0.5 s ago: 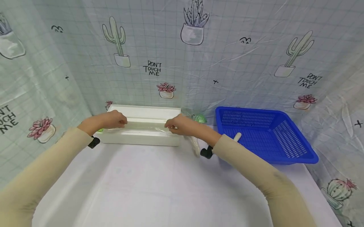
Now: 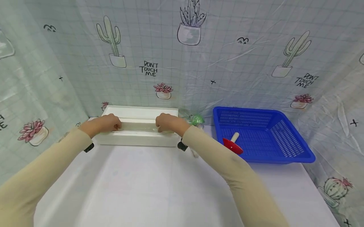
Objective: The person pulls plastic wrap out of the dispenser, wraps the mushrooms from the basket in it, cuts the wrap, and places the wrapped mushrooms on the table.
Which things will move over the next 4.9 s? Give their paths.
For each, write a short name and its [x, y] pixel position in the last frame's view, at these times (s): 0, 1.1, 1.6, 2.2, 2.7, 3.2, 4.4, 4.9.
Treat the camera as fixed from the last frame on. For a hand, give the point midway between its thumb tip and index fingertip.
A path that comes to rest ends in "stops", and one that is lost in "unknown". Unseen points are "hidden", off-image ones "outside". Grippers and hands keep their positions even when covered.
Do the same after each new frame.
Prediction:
clear plastic wrap: [139, 131] [137, 126] stops
right hand: [157, 132] [159, 121] [162, 117] [164, 115] [165, 116] [159, 116] [162, 114] [166, 112]

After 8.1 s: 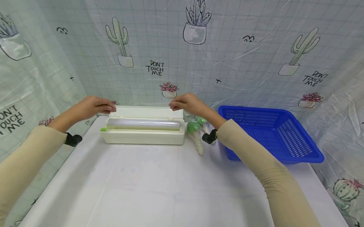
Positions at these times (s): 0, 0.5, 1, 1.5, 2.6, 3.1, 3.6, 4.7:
left hand: [111, 109] [108, 112] [107, 112] [106, 112] [104, 113] [103, 113] [102, 111] [100, 109]

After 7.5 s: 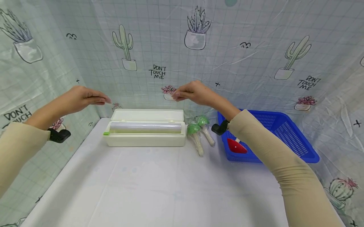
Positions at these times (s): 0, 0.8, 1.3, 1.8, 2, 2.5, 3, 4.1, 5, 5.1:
red-capped toy mushroom: [237, 146] [237, 146] [237, 146] [237, 146] [237, 146] [237, 146] [237, 146] [235, 134] [231, 130] [228, 132]
clear plastic wrap: [143, 112] [144, 111] [145, 110] [143, 128] [144, 143] [148, 159] [151, 160] stops
left hand: [104, 101] [103, 99] [104, 98] [98, 134] [104, 157] [118, 173] stops
right hand: [174, 96] [174, 94] [174, 93] [175, 125] [175, 151] [174, 171] [189, 160] [234, 136] [230, 133] [227, 136]

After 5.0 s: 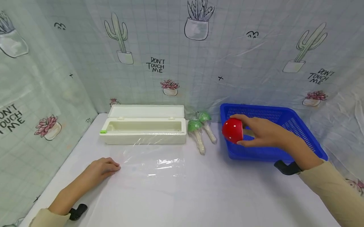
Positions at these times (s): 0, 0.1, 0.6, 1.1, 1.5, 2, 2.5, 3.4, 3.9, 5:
red-capped toy mushroom: [235, 131] [232, 133] [202, 144] [158, 159] [144, 155] [143, 154] [137, 152] [141, 147] [144, 143] [134, 128]
clear plastic wrap: [152, 160] [151, 159] [152, 160] [143, 158] [130, 157] [128, 156] [123, 152] [147, 150] [149, 148] [144, 130]
left hand: [116, 171] [116, 171] [116, 171] [115, 172] [116, 174] [118, 174] [118, 167] [132, 138] [137, 140] [133, 126]
right hand: [234, 133] [230, 135] [199, 146] [157, 159] [140, 157] [139, 155] [134, 152] [137, 142] [143, 133] [147, 132]

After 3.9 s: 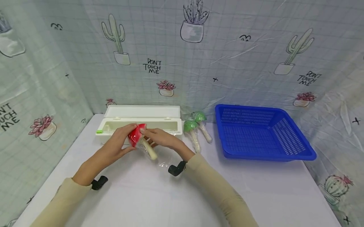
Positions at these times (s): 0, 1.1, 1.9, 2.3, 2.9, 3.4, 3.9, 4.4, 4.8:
red-capped toy mushroom: [141, 139] [133, 126] [137, 112] [137, 111] [135, 105] [134, 101] [132, 99] [132, 96] [131, 93]
clear plastic wrap: [145, 147] [141, 130] [142, 116] [142, 115] [141, 114] [141, 112] [140, 111] [140, 109] [140, 108]
left hand: [134, 139] [129, 125] [132, 114] [131, 112] [129, 104] [127, 100] [126, 97] [125, 94] [125, 91]
right hand: [140, 133] [144, 132] [149, 114] [157, 112] [155, 103] [152, 101] [150, 100] stops

